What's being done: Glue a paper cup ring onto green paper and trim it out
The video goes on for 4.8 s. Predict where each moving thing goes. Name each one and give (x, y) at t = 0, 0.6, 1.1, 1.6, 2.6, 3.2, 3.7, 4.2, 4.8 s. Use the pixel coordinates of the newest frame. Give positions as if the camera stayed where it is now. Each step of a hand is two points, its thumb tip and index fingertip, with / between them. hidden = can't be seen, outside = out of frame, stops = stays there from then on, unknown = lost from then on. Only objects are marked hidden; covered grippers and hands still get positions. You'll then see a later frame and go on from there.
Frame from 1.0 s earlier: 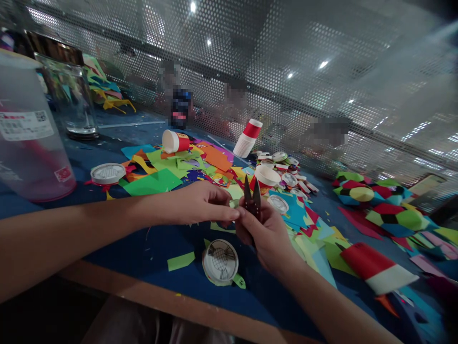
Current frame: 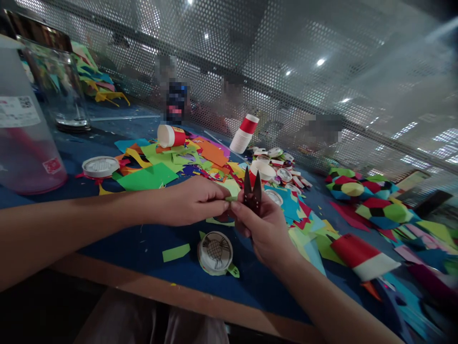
black thread snips: (252, 193) (253, 192) (247, 196) (243, 195) (273, 186) (268, 185) (266, 187) (263, 194) (256, 199)
small green paper scrap: (231, 199) (233, 195) (233, 177) (232, 183) hidden hidden hidden hidden hidden
left hand: (230, 207)/(222, 222) (231, 204)/(219, 213) (234, 185)/(223, 190) (230, 186)/(222, 189) (201, 156)/(204, 146) unknown
right hand: (229, 202)/(238, 202) (231, 198)/(238, 206) (242, 191)/(237, 203) (239, 194)/(237, 202) (258, 181)/(265, 191) (253, 183)/(257, 192) (252, 184)/(255, 196) (238, 197)/(252, 198) (243, 199)/(250, 203)

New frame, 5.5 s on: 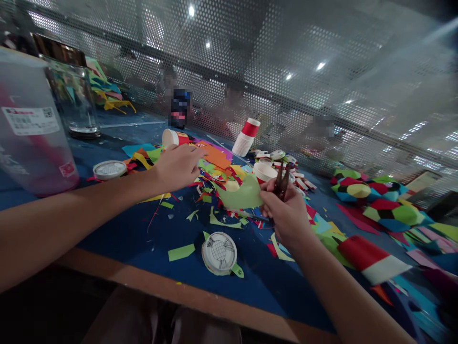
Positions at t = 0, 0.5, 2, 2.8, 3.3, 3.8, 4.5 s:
black thread snips: (281, 187) (277, 187) (242, 193) (246, 196) stops
light green paper sheet: (242, 195) (237, 202) (251, 152) (261, 165) (262, 166) (264, 178) (273, 193)
left hand: (202, 169)/(209, 159) (227, 203)/(231, 197) (235, 177)/(233, 170) (244, 189)/(243, 180) (245, 192)/(241, 181) (243, 202)/(244, 198) (240, 214)/(246, 207)
right hand: (258, 191)/(269, 191) (252, 191)/(262, 191) (239, 198)/(233, 196) (241, 201)/(240, 211) (241, 201)/(245, 215) (241, 203)/(239, 214) (241, 201)/(240, 219)

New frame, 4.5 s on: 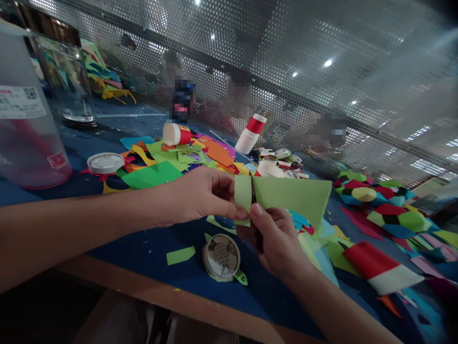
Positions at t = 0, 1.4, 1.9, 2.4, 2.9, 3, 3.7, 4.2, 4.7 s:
black thread snips: (254, 199) hidden (298, 176) (281, 191) (259, 197) (257, 198) (255, 203) stops
light green paper sheet: (290, 198) (281, 195) (237, 211) stops
light green paper strip: (243, 196) (237, 193) (236, 187) (243, 167) (240, 157) (243, 158) (249, 172) (251, 175) (252, 177)
left hand: (247, 217)/(255, 210) (233, 197)/(231, 199) (232, 194)/(229, 185) (240, 188)/(246, 170) (242, 180)/(244, 152) (242, 183)/(247, 154) (245, 187)/(253, 167) (248, 193)/(258, 168) (250, 194)/(259, 160)
right hand: (249, 203)/(245, 222) (257, 200)/(265, 186) (282, 176)/(290, 171) (286, 180)/(267, 198) (269, 183)/(247, 212) (267, 186)/(244, 214) (264, 196)/(241, 223) (264, 200)/(244, 226) (259, 203)/(245, 228)

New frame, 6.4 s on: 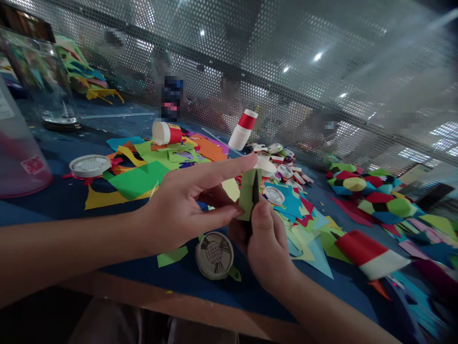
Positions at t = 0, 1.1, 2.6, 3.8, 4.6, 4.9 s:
black thread snips: (255, 195) (259, 191) (245, 195) (241, 191) (239, 192) (244, 193)
light green paper strip: (247, 194) (249, 200) (236, 183) (234, 178) (234, 189) (232, 191)
left hand: (240, 211)/(262, 162) (241, 216)/(253, 160) (226, 187)/(222, 175) (230, 179)/(222, 168) (234, 188)/(230, 168) (235, 185)/(228, 163)
right hand: (255, 197)/(241, 219) (259, 196)/(233, 206) (245, 188)/(239, 209) (240, 191)/(239, 213) (239, 192)/(239, 217) (246, 194)/(241, 213)

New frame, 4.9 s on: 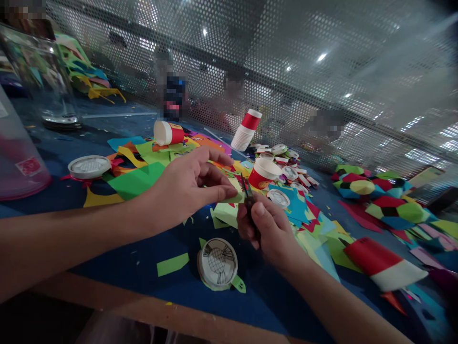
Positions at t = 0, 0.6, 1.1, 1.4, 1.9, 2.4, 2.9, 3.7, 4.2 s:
black thread snips: (249, 198) (265, 193) (244, 200) (245, 197) (245, 195) (267, 190) (264, 190) (241, 198) (242, 199)
light green paper strip: (237, 196) (244, 200) (244, 186) (245, 194) (243, 196) (236, 185) (230, 180) hidden hidden
left hand: (240, 190)/(232, 165) (238, 199)/(237, 173) (236, 186)/(229, 158) (238, 194)/(233, 168) (238, 193)/(235, 168) (237, 187)/(241, 178) (230, 181)/(226, 181) (211, 213)/(219, 216) (212, 205)/(212, 207)
right hand: (252, 201)/(246, 219) (243, 197)/(251, 207) (244, 199)/(236, 220) (245, 199)/(240, 220) (244, 200)/(241, 224) (256, 192)/(251, 200) (241, 198)/(254, 199) (235, 210)/(241, 207) (233, 209)/(239, 206)

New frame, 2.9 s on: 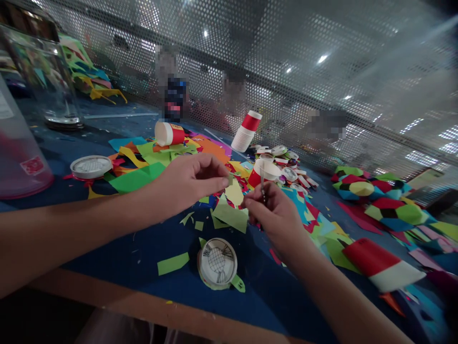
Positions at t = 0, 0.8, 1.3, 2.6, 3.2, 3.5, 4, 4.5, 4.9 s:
black thread snips: (263, 191) (241, 199) (242, 199) (259, 183) (262, 183) (264, 183) (265, 183) (267, 183) (265, 203)
light green paper strip: (230, 181) hidden hidden (237, 187) (237, 185) (240, 190) (238, 187) (237, 186) (233, 174)
paper cup ring on green backing: (218, 264) (218, 264) (218, 264) (248, 214) (251, 213) (254, 217) (255, 217) (257, 215) (244, 229)
left hand: (231, 181)/(226, 182) (211, 214)/(219, 216) (213, 205)/(212, 208) (234, 192)/(234, 193) (237, 191)/(238, 179) (238, 191)/(240, 180) (242, 191)/(239, 182) (237, 193)/(242, 183) (232, 176)/(233, 165)
right hand: (241, 198)/(254, 200) (235, 211)/(241, 208) (233, 210)/(239, 206) (253, 193)/(255, 216) (257, 191)/(253, 215) (274, 193)/(255, 220) (272, 193)/(258, 219) (268, 191)/(257, 219) (247, 238)/(251, 214)

